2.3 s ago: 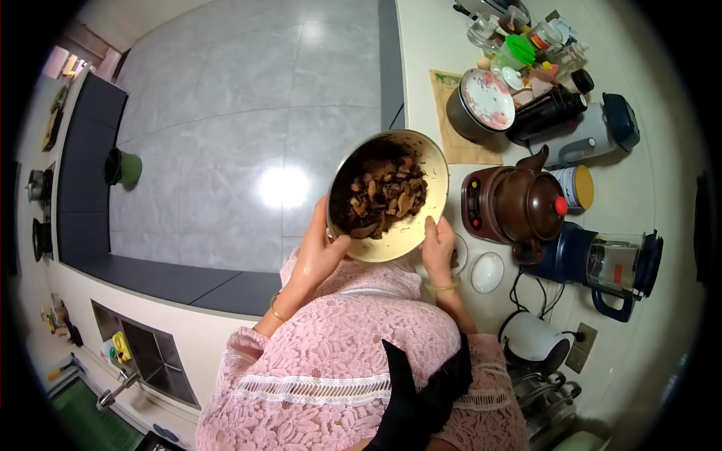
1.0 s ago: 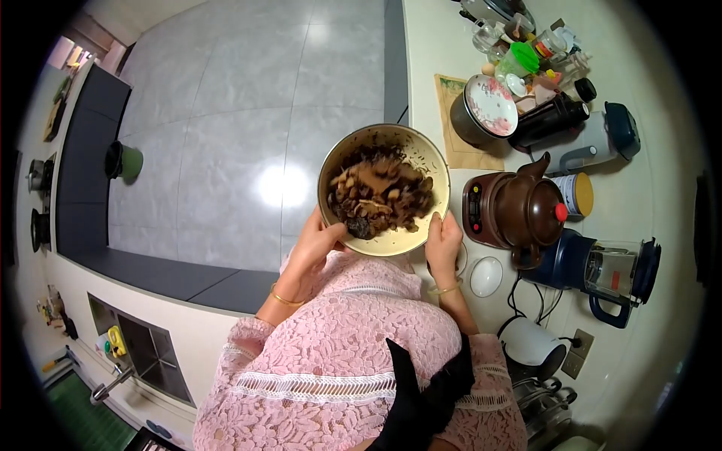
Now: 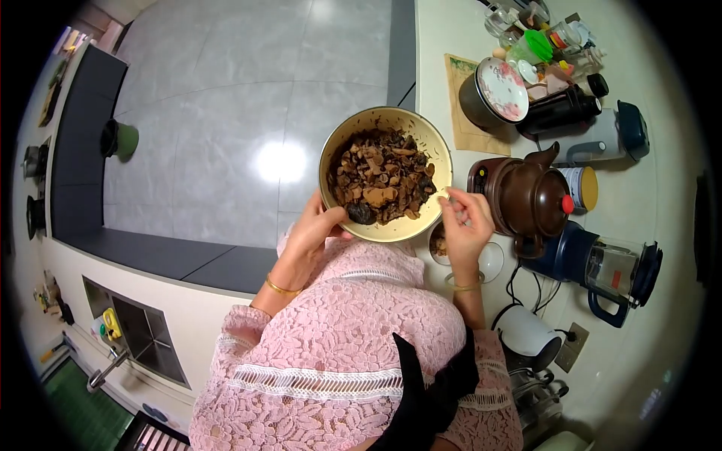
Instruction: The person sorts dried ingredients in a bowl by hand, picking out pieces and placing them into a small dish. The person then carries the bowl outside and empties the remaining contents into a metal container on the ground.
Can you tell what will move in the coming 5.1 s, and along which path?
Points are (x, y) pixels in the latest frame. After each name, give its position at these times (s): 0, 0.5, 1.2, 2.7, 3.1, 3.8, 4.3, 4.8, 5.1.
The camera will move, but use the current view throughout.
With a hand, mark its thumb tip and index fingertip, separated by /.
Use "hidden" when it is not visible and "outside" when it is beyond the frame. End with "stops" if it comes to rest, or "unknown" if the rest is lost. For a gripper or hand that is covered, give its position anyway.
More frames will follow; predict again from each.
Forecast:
cream enamel bowl: (386, 174) (386, 174) (388, 176) (387, 178) (394, 188) (396, 184) (393, 185) (394, 186) (401, 190)
large flat tan herb slice: (380, 196) (380, 205) (384, 199) (393, 196) (441, 344) (404, 211) (406, 216) stops
pile of brown herb pieces: (380, 176) (380, 176) (381, 177) (381, 180) (391, 190) (387, 184) (381, 185) (377, 185) (375, 192)
right hand: (445, 201)/(457, 187) (398, 211)/(398, 205) (403, 211)/(401, 208) (403, 211)/(407, 196) (466, 339)/(463, 301) (417, 214)/(412, 198) (407, 194)/(405, 177) (401, 186)/(398, 180) (397, 174)/(384, 161)

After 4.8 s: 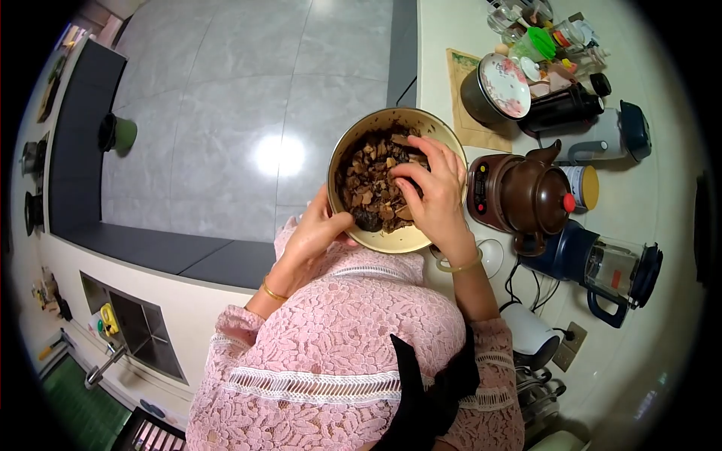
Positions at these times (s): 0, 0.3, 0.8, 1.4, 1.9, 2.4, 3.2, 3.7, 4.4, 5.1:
cream enamel bowl: (396, 179) (403, 184) (401, 179) (406, 182) (401, 183) (393, 173) (395, 155) (361, 158) (326, 146) (265, 124)
pile of brown herb pieces: (379, 178) (377, 186) (386, 180) (387, 182) (391, 176) (390, 179) (398, 159) (359, 162) (324, 151) (259, 128)
left hand: (352, 217)/(347, 186) (355, 220)/(351, 182) (353, 216)/(348, 179) (355, 218)/(353, 182) (352, 218)/(351, 188) (349, 212)/(353, 196) (360, 186)/(360, 175) (327, 184)/(330, 180) (301, 190)/(300, 181) (253, 168)/(243, 162)
right hand: (404, 180)/(401, 173) (400, 167)/(387, 154) (420, 172)/(414, 166) (416, 164)/(418, 138) (393, 210)/(390, 181) (432, 197)/(431, 189) (420, 162)/(422, 140) (410, 207)/(411, 198) (390, 158)/(383, 154) (332, 120)/(325, 120)

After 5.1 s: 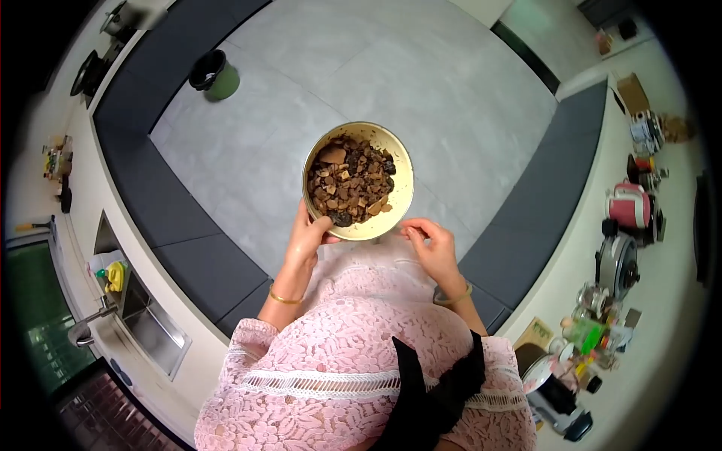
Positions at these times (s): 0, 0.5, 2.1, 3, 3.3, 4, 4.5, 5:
cream enamel bowl: (358, 182) (345, 147) outside hidden hidden hidden hidden hidden
pile of brown herb pieces: (351, 182) (336, 146) outside hidden hidden hidden hidden hidden
left hand: (332, 221)/(323, 198) (315, 188)/(304, 164) outside unknown
right hand: (410, 232)/(405, 226) (368, 152)/(364, 145) outside unknown

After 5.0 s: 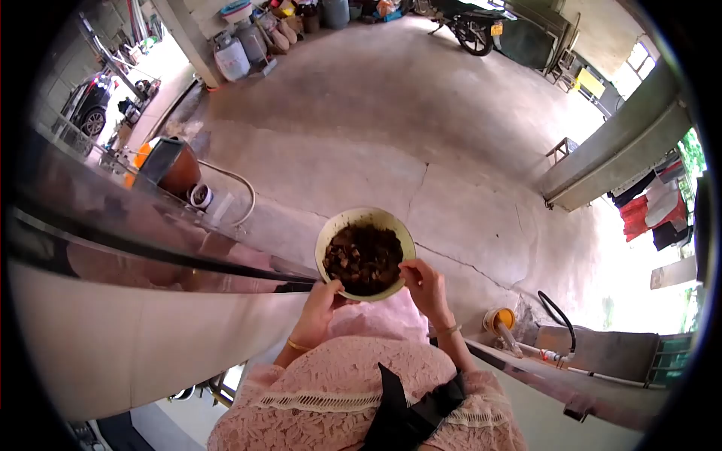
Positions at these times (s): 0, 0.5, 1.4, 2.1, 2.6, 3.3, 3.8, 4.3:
cream enamel bowl: (364, 254) (337, 161) (303, 49) (245, 60) (245, 55) (253, 55) (264, 46) (266, 49)
pile of brown herb pieces: (363, 258) (331, 153) (299, 40) (242, 50) (242, 47) (251, 49) (263, 38) (270, 40)
long-handled metal dustpan: (264, 68) (264, 68) (264, 68) (264, 68) (264, 68) (272, 60) (279, 52) (281, 58)
left hand: (340, 288)/(345, 276) (325, 188)/(316, 176) (297, 56)/(295, 58) (243, 61)/(241, 66) (242, 55)/(241, 59) (249, 55)/(250, 58) (260, 48)/(256, 48) (264, 52)/(259, 50)
right hand: (406, 270)/(405, 267) (389, 159)/(385, 159) (330, 45)/(328, 48) (265, 35)/(265, 36) (264, 31)/(267, 30) (268, 35)/(271, 35) (266, 28)/(267, 28) (269, 33)/(269, 34)

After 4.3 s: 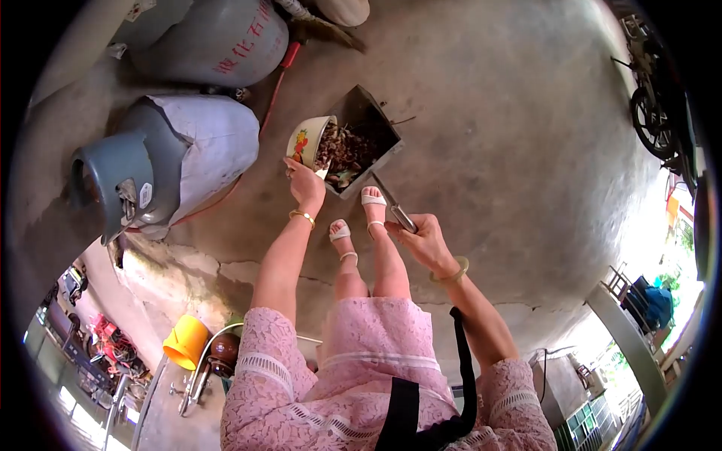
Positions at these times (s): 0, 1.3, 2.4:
cream enamel bowl: (311, 147) (323, 151) (326, 182)
pile of brown herb pieces: (342, 151) (369, 149) (369, 149)
left hand: (312, 170)/(281, 157) (320, 173)/(296, 156) (316, 205)/(310, 197)

